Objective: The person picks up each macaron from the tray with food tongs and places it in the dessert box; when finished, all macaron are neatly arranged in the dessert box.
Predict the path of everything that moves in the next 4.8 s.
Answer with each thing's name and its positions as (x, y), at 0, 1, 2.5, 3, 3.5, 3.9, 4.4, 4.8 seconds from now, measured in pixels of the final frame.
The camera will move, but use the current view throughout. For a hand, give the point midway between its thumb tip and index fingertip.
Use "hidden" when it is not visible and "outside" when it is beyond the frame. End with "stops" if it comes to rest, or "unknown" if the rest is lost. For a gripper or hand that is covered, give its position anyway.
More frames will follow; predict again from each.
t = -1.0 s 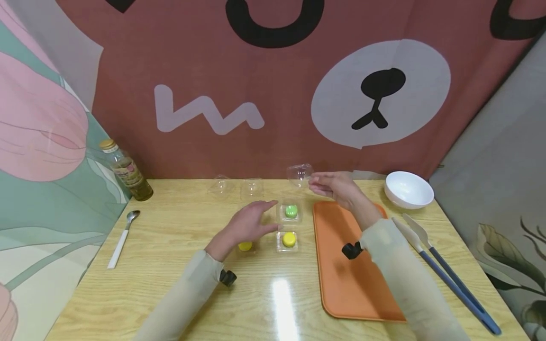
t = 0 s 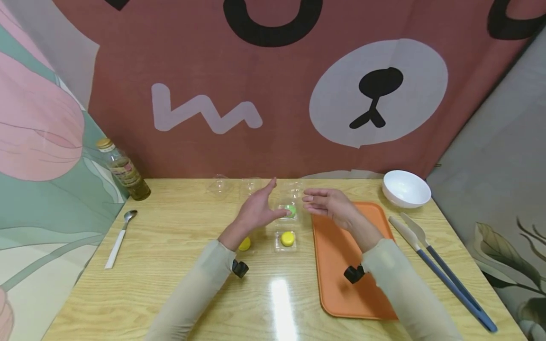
clear plastic dome lid: (293, 193) (289, 205) (289, 204) (292, 197) (292, 195) (291, 197) (289, 202) (289, 215)
left hand: (285, 195) (288, 201) (287, 202) (287, 195) (288, 193) (289, 197) (286, 198) (288, 207)
right hand: (309, 195) (306, 204) (302, 202) (306, 190) (304, 189) (302, 190) (298, 198) (298, 210)

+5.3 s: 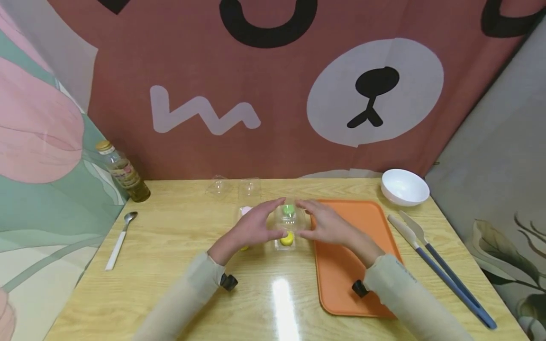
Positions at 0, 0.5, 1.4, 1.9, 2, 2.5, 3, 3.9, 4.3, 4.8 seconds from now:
clear plastic dome lid: (289, 223) (289, 231) (287, 235) stops
left hand: (288, 215) (288, 231) (283, 238) (282, 237) (282, 237) (282, 238) (282, 237) (267, 214) (235, 194) (234, 201)
right hand: (297, 217) (298, 230) (294, 237) (293, 236) (293, 236) (293, 237) (293, 236) (292, 222) (277, 192) (266, 178)

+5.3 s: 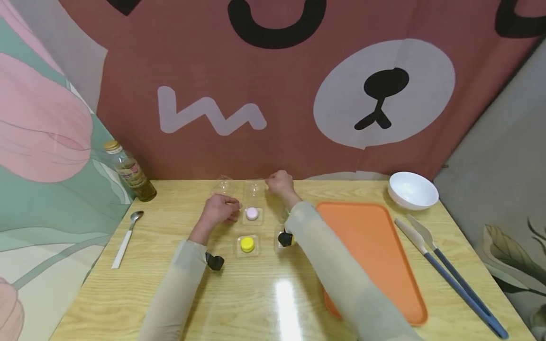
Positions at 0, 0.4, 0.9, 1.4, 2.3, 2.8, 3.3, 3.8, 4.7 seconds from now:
clear plastic dome lid: (254, 189) (254, 189) (254, 190) (257, 183) (271, 180) (270, 182) (271, 182) (271, 180) (269, 185)
left hand: (242, 204) (244, 207) (242, 207) (241, 206) (240, 185) (259, 185) (262, 185) (262, 182) (262, 180)
right hand: (269, 179) (270, 185) (268, 188) (271, 182) (284, 178) (283, 179) (282, 178) (280, 172) (279, 179)

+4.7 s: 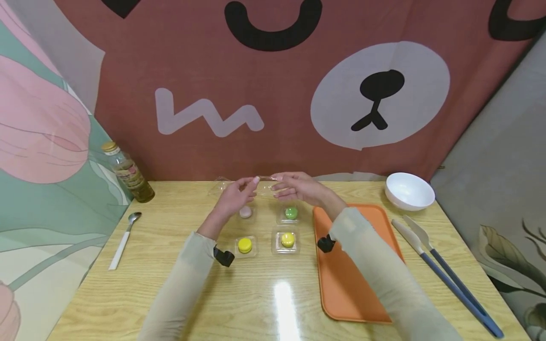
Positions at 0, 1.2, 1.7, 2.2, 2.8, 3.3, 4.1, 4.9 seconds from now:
clear plastic dome lid: (266, 186) (264, 189) (258, 191) (251, 196) (245, 206) (245, 211) stops
left hand: (260, 181) (261, 191) (254, 191) (248, 196) (242, 203) (241, 208) stops
right hand: (276, 179) (270, 185) (264, 189) (258, 196) (252, 205) (252, 209) stops

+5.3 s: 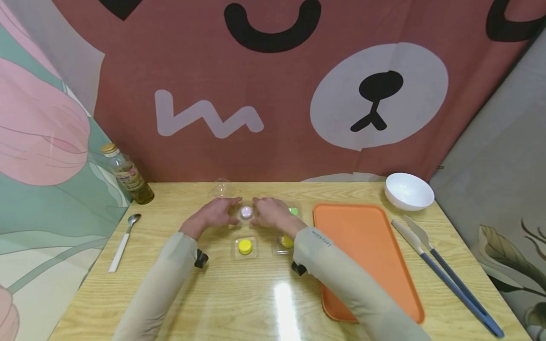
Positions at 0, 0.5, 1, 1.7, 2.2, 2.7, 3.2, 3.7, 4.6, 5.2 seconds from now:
clear plastic dome lid: (222, 189) (222, 189) (222, 189) (222, 189) (222, 189) (221, 188) (222, 186) (236, 182) (273, 190) (279, 199)
left hand: (244, 210) (233, 206) (206, 194) (210, 193) (212, 193) (213, 193) (212, 190) (227, 183) (264, 187) (274, 194)
right hand: (253, 211) (251, 208) (251, 206) (262, 230) (258, 234) (256, 234) (255, 236) (267, 209) (291, 186) (288, 189)

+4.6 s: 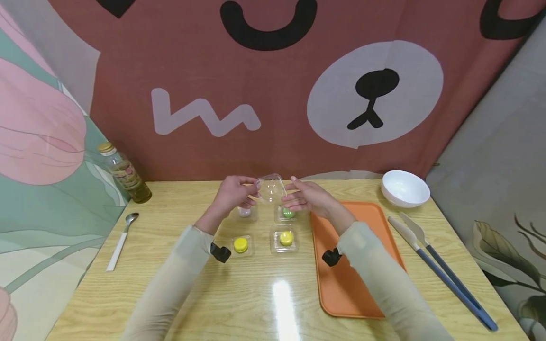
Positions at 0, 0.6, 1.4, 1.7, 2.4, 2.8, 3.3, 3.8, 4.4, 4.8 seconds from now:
clear plastic dome lid: (270, 189) (277, 197) (273, 182) (272, 184) (271, 182) (268, 187) (264, 204) (250, 225) (242, 238) (241, 241)
left hand: (262, 185) (272, 192) (268, 189) (264, 184) (265, 184) (264, 184) (259, 203) (247, 224) (237, 237) (235, 242)
right hand: (289, 184) (286, 188) (287, 178) (283, 177) (279, 178) (277, 184) (270, 204) (259, 225) (249, 237) (248, 240)

